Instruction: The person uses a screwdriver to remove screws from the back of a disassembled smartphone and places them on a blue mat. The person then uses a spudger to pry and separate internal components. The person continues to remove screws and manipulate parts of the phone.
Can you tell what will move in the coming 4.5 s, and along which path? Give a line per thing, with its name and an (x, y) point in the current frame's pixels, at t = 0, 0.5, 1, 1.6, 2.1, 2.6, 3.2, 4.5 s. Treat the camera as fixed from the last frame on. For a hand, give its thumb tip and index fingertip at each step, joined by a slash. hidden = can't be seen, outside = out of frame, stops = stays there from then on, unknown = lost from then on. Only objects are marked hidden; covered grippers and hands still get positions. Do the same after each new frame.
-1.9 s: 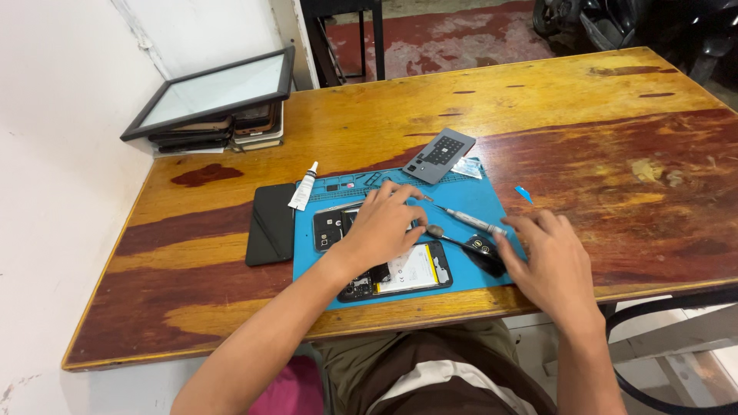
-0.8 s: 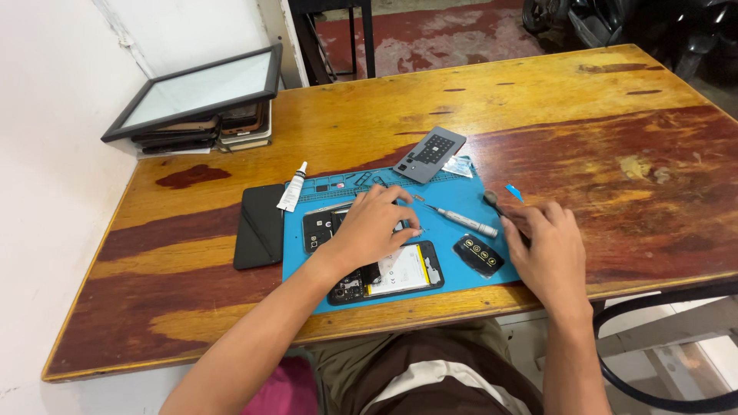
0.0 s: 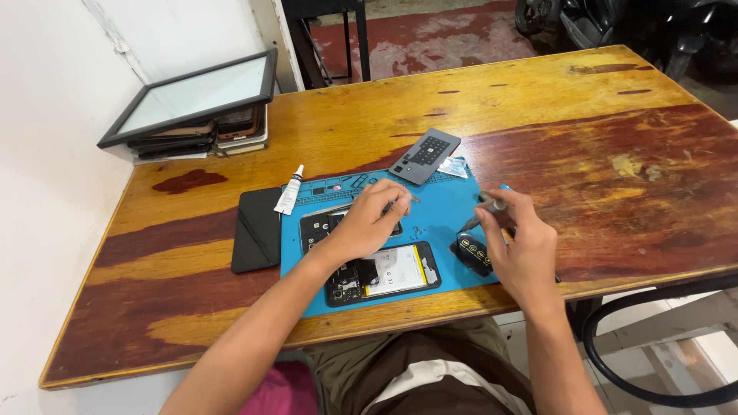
silver precision screwdriver: (480, 217) (464, 211) (462, 214) (462, 214) (459, 214) (458, 217) (451, 217) (443, 220)
left hand: (406, 201)/(403, 214) (418, 219)/(413, 227) (419, 219)/(417, 228) (418, 222)/(414, 232) (418, 222)/(417, 230) (402, 217)/(406, 219) (406, 221)/(405, 218) (408, 242)/(411, 238)
right hand: (480, 212)/(493, 193) (454, 218)/(488, 188) (453, 222)/(484, 192) (453, 221)/(485, 191) (451, 221)/(482, 190) (452, 224)/(478, 195) (444, 226)/(464, 194) (435, 235)/(450, 197)

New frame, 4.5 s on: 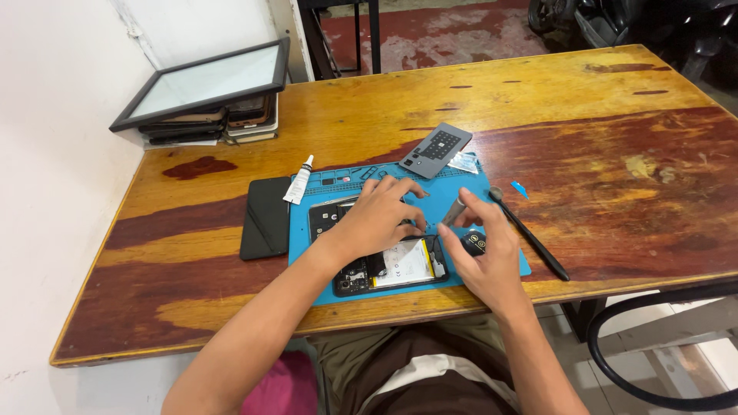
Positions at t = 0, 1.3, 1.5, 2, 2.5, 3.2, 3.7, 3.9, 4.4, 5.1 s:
silver precision screwdriver: (453, 214) (447, 214) (442, 212) (444, 214) (468, 217) (469, 226) (471, 226) (469, 226) (470, 244) (462, 245)
left hand: (416, 236)/(419, 232) (413, 237)/(417, 228) (413, 236)/(413, 230) (418, 222)/(410, 213) (419, 206)/(414, 209) (422, 206)/(417, 221) (425, 209)/(415, 224) (427, 212)/(422, 223) (430, 227)/(423, 225) (431, 227)/(424, 228)
right hand: (444, 230)/(462, 192) (441, 229)/(453, 191) (437, 226)/(446, 188) (438, 227)/(447, 195) (457, 222)/(486, 204) (461, 234)/(499, 228) (462, 234)/(497, 226) (462, 234)/(499, 223) (460, 241)/(478, 223) (449, 240)/(464, 223)

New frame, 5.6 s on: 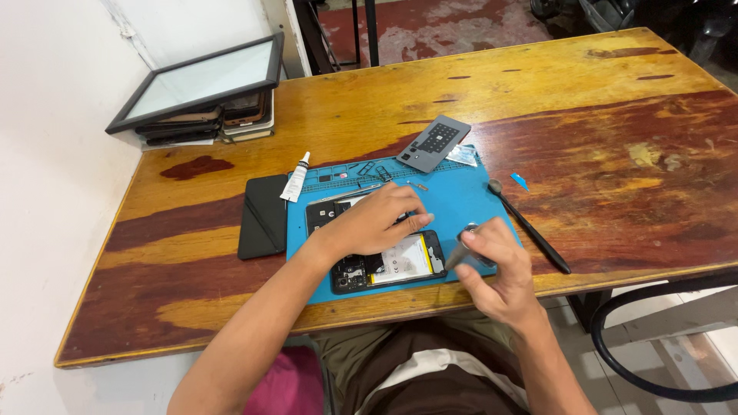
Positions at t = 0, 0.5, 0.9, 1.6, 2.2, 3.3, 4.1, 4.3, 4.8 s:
silver precision screwdriver: (457, 255) (460, 249) (479, 237) (483, 247) (456, 265) (498, 229) (488, 249) stops
left hand: (429, 222)/(420, 223) (427, 222)/(419, 223) (415, 243)/(403, 235) (416, 238)/(412, 232) (420, 231)/(416, 225) (432, 240)/(429, 230) (431, 233)/(431, 239) stops
right hand: (456, 261)/(465, 236) (456, 260)/(471, 240) (466, 240)/(491, 212) (475, 249)/(497, 217) (454, 277)/(460, 249) (499, 231)/(542, 223) (486, 251)/(533, 250) stops

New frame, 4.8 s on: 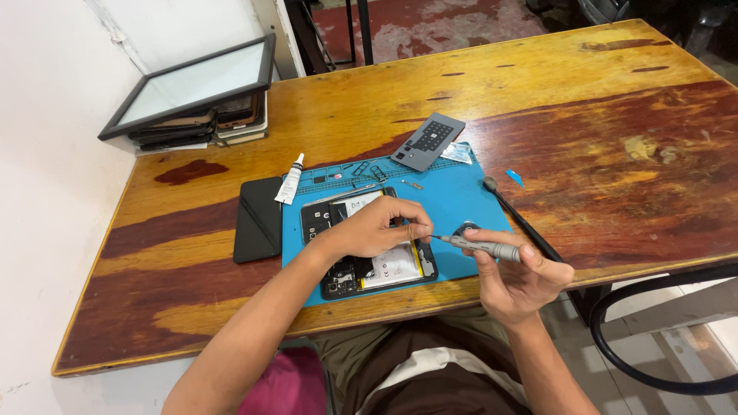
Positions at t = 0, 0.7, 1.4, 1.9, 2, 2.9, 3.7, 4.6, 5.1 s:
silver precision screwdriver: (481, 247) (480, 245) (465, 238) (460, 238) (456, 238) (450, 242) (455, 240) stops
left hand: (430, 232)/(428, 239) (429, 232)/(429, 240) (427, 213)/(433, 218) (424, 206)/(429, 209) (411, 217)/(411, 215) (415, 220)/(403, 215) (422, 220)/(409, 222) (421, 222)/(409, 224) (419, 240)/(422, 227)
right hand: (479, 250)/(523, 247) (480, 248)/(523, 244) (464, 244)/(483, 221) (460, 244)/(474, 220) (457, 245)/(466, 220) (438, 258)/(453, 225) (447, 254)/(464, 225) (447, 248)/(466, 217) (447, 248)/(466, 220)

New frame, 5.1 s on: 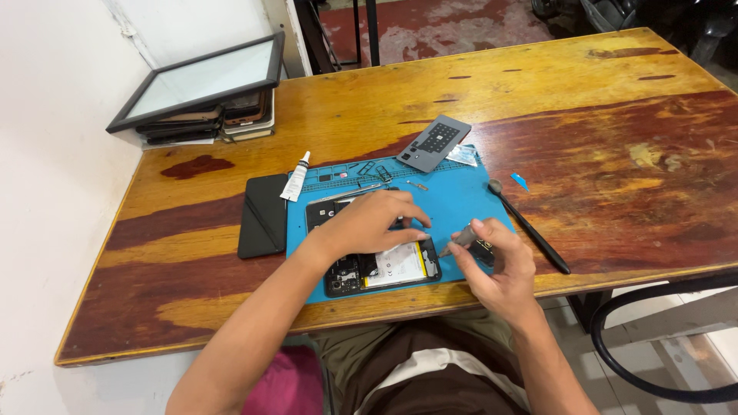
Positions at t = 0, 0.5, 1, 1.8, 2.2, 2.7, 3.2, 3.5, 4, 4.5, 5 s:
silver precision screwdriver: (461, 240) (472, 230) (482, 226) (484, 230) (481, 229) (467, 233) (462, 233) (461, 233) (454, 236) (452, 237) (460, 232)
left hand: (423, 241)/(426, 227) (430, 235)/(425, 230) (431, 220)/(424, 224) (429, 216)/(425, 225) (429, 217)/(428, 224) (420, 248)/(430, 247) (422, 249)/(431, 249) (422, 248)/(430, 247) (416, 220)/(419, 213) (423, 234)/(421, 226) (426, 220)/(422, 216)
right hand: (451, 249)/(471, 222) (463, 239)/(492, 211) (483, 234)/(524, 224) (483, 237)/(525, 233) (480, 236)/(519, 233) (465, 239)/(487, 215) (460, 242)/(476, 216) (457, 243)/(472, 216) (456, 250)/(465, 220) (450, 254)/(461, 222) (455, 244)/(476, 219)

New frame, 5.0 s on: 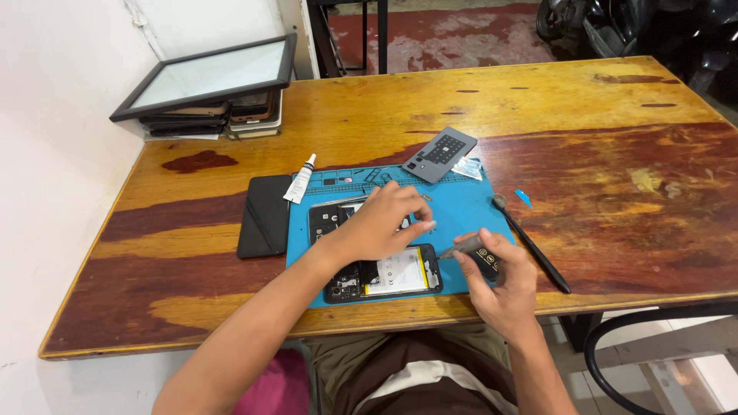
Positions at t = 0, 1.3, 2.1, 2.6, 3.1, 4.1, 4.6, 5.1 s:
silver precision screwdriver: (464, 244) (477, 241) (477, 240) (466, 242) (459, 243) (435, 227) stops
left hand: (429, 230)/(425, 226) (430, 215)/(421, 228) (431, 219)/(425, 228) (411, 253)/(421, 252) (406, 250)/(421, 250) (420, 235)/(420, 225) stops
right hand: (458, 257)/(481, 233) (478, 253)/(510, 256) (480, 252)/(511, 253) (468, 249)/(491, 233) (462, 251)/(481, 233) (439, 235)/(444, 205) (441, 242)/(447, 210) (442, 239)/(449, 207)

